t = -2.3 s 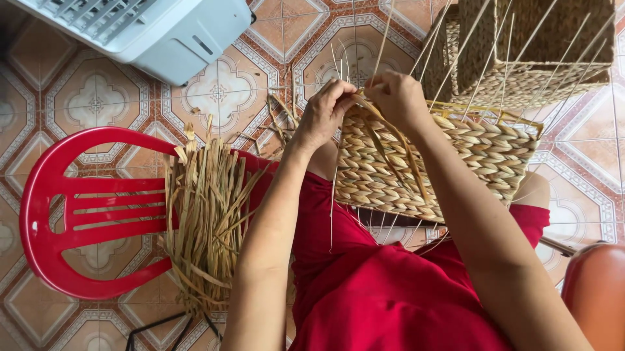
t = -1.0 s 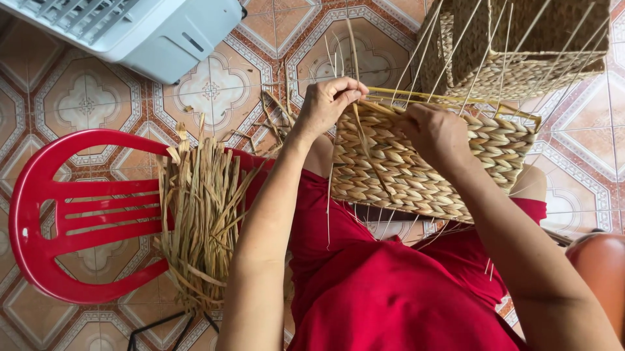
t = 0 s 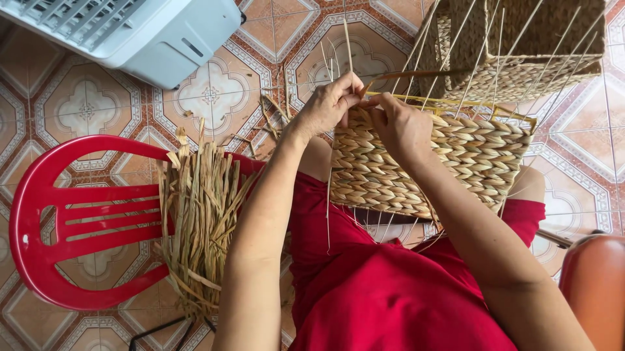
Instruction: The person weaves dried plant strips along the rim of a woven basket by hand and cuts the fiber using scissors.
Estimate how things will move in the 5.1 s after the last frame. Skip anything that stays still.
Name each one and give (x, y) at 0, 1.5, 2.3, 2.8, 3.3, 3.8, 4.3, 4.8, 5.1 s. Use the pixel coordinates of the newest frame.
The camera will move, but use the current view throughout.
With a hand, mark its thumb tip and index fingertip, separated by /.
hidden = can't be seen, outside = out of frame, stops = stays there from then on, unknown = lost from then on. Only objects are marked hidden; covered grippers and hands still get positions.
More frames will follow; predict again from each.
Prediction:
thin dried plant strip: (415, 74) (379, 123) (386, 178) (398, 169) (384, 144) (395, 166) stops
dried plant strip: (428, 200) (394, 102) (443, 125) (455, 99) (445, 98) (452, 41) (396, 108) stops
left hand: (360, 95)/(360, 93) (367, 100)/(369, 98) (365, 100)/(367, 98) (366, 102)/(368, 97) (368, 105)/(370, 98) (365, 107)/(369, 100) (367, 104)/(370, 98) (368, 104)/(369, 101) (373, 104)/(373, 103)
right hand: (374, 108)/(373, 104) (397, 100)/(405, 100) (371, 109)/(373, 105) (373, 102)/(380, 101) (379, 84)/(385, 85) (416, 99)/(420, 97) (415, 113)/(427, 113) (417, 112)/(428, 112) (420, 114)/(433, 114)

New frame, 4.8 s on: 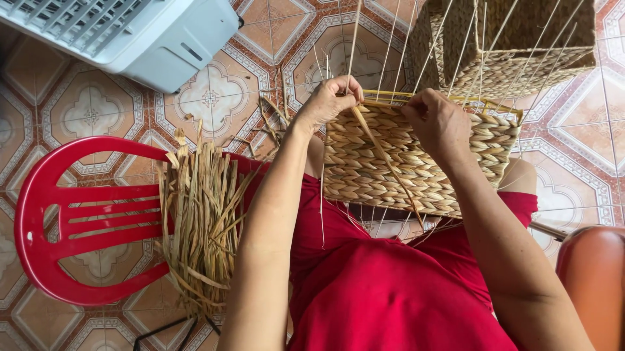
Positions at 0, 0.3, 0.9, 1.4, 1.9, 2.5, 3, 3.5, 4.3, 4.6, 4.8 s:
woven basket with yellow wire rim: (420, 156) (422, 156) (416, 152) (425, 143) (426, 147) (421, 155) (413, 162) (417, 168) (413, 161) stops
long dried plant strip: hidden hidden hidden hidden hidden hidden (185, 111) (429, 166) (464, 162) (453, 139) (457, 135)
thin dried plant strip: (386, 161) (387, 162) (384, 165) (384, 165) (384, 165) (384, 165) (384, 165) (384, 165) (384, 169) (379, 174) (380, 174)
dried plant strip: (386, 105) (388, 107) (413, 114) (413, 114) (413, 114) (413, 114) (413, 114) (413, 114) hidden hidden hidden
left hand: (360, 102)/(361, 100) (364, 102)/(364, 101) (217, 176)/(213, 174) (228, 191)/(227, 192) (211, 174)/(208, 177) (234, 186)/(232, 184) (184, 116)/(194, 112) (377, 160)/(379, 150) (351, 109)/(348, 107) (341, 120)/(343, 114) (346, 114)/(348, 102)
right hand: (407, 109)/(418, 109) (410, 110)/(423, 111) (504, 156)/(506, 154) (510, 200)/(509, 198) (508, 200)/(507, 200) (498, 205)/(499, 205) (492, 174)/(488, 168) (484, 154)/(478, 146) (377, 111)/(382, 105) (364, 110)/(369, 102) (360, 110)/(372, 106)

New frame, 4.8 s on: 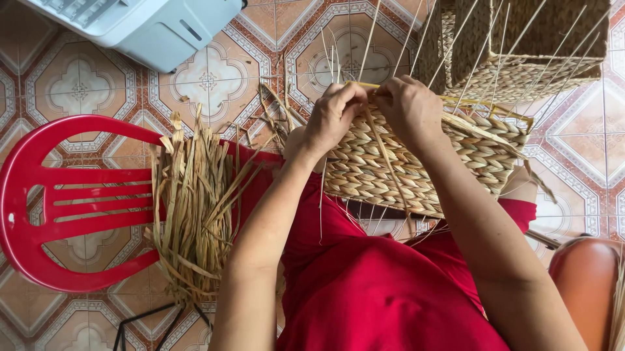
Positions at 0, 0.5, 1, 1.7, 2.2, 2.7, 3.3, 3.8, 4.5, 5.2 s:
long dried plant strip: (473, 131) (491, 145) (484, 156) (446, 169) (494, 155) (482, 96) (475, 109) (448, 165) (514, 159) (455, 162)
thin dried plant strip: (389, 166) (397, 108) (406, 118) (415, 107) (404, 112) hidden hidden hidden hidden hidden
left hand: (361, 101)/(364, 89) (378, 98)/(379, 90) (378, 90)/(377, 88) (390, 85)/(393, 86) (394, 90)/(391, 89) (397, 95)/(393, 93) (402, 101)/(401, 102) (401, 96)/(405, 95) (419, 103)/(416, 99) (417, 104)/(415, 102)
right hand: (375, 99)/(387, 96) (423, 122)/(425, 122) (406, 83)/(408, 86) (436, 113)/(449, 113) (420, 120)/(428, 121) (427, 117)/(423, 112) (424, 123)/(418, 116) (424, 123)/(452, 127) (451, 105)/(453, 103) (450, 102)/(456, 81)

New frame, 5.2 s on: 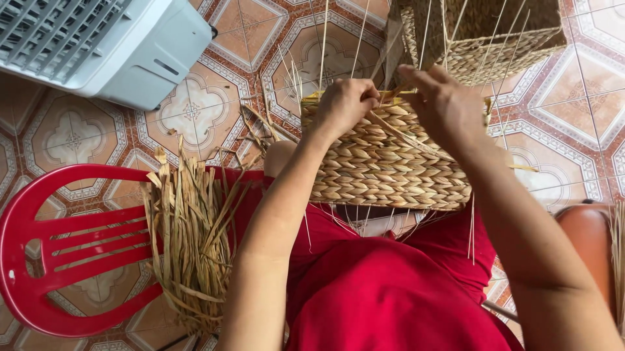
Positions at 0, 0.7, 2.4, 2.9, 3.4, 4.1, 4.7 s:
woven basket with yellow wire rim: (393, 150) (388, 148) (386, 135) (395, 144) (399, 146) (396, 143) (387, 145)
black-handled scissors: hidden hidden outside hidden hidden outside (412, 146)
long dried plant strip: (430, 149) (429, 150) (429, 150) (429, 150) (431, 168) (430, 171) (378, 119)
left hand: (378, 100)/(376, 99) (365, 97)/(363, 90) (305, 115)/(301, 109) (309, 114)/(303, 104) (392, 109)/(388, 106) (378, 101)/(375, 100) (371, 104)/(368, 101)
right hand: (405, 94)/(407, 72) (443, 103)/(456, 93) unknown

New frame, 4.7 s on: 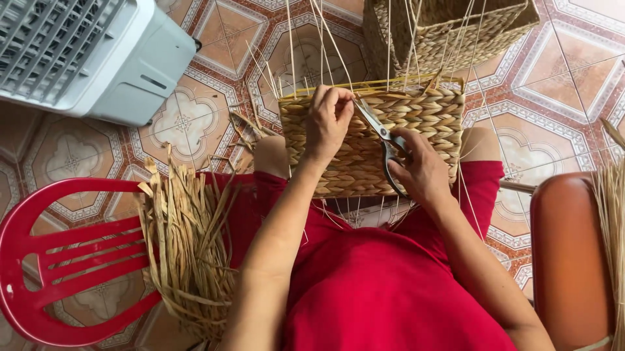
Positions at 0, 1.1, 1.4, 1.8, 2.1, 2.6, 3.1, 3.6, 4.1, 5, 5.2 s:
woven basket with yellow wire rim: (371, 139) (372, 144) (377, 142) (373, 144) (373, 144) (372, 147) (367, 149) (370, 150) (374, 147) (385, 157) (385, 156)
black-handled scissors: (386, 138) hidden hidden (605, 286) stops
long dried plant strip: (363, 115) (408, 158) (411, 156) (374, 126) (392, 96) (444, 74) (415, 147) (400, 130) (396, 79) (375, 100) (377, 101)
left hand: (351, 100)/(347, 97) (350, 88)/(348, 83) (354, 89)/(351, 86) (351, 90)/(348, 89) (369, 103)/(363, 96) (356, 107)/(353, 104) (354, 122)/(352, 116) (356, 120)/(352, 113) (357, 114)/(355, 112) (353, 125)/(354, 119) (350, 123)/(353, 122)

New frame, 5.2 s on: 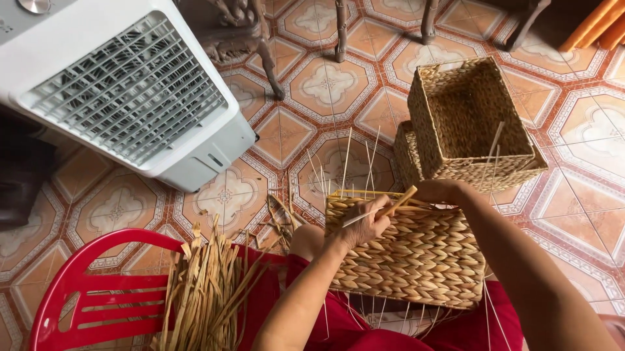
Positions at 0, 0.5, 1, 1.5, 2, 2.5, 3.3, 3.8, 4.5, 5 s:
woven basket with yellow wire rim: (408, 250) (403, 241) (400, 239) (396, 234) (396, 235) (396, 235) (395, 236) (396, 233) (392, 230) (394, 227)
long dried plant strip: (402, 199) (409, 200) (395, 197) (416, 188) (420, 192) (406, 177) (409, 182) (424, 150) (402, 200) (421, 219)
left hand: (384, 214)/(386, 214) (396, 198)/(390, 204) (382, 185)/(382, 183) (408, 190)/(407, 187) (400, 218)/(404, 212) (407, 206)/(411, 193) (408, 197)/(413, 193) (398, 186)/(399, 186) (380, 177)/(379, 178) (462, 275)/(482, 275)
right hand: (409, 196)/(413, 204) (410, 204)/(408, 207) (430, 200)/(427, 202) (428, 192)/(422, 190) (427, 193)/(422, 190) (411, 164)/(411, 160) (412, 191)/(410, 193) (435, 170)/(438, 164) (422, 223)/(431, 212) (406, 238)/(413, 203)

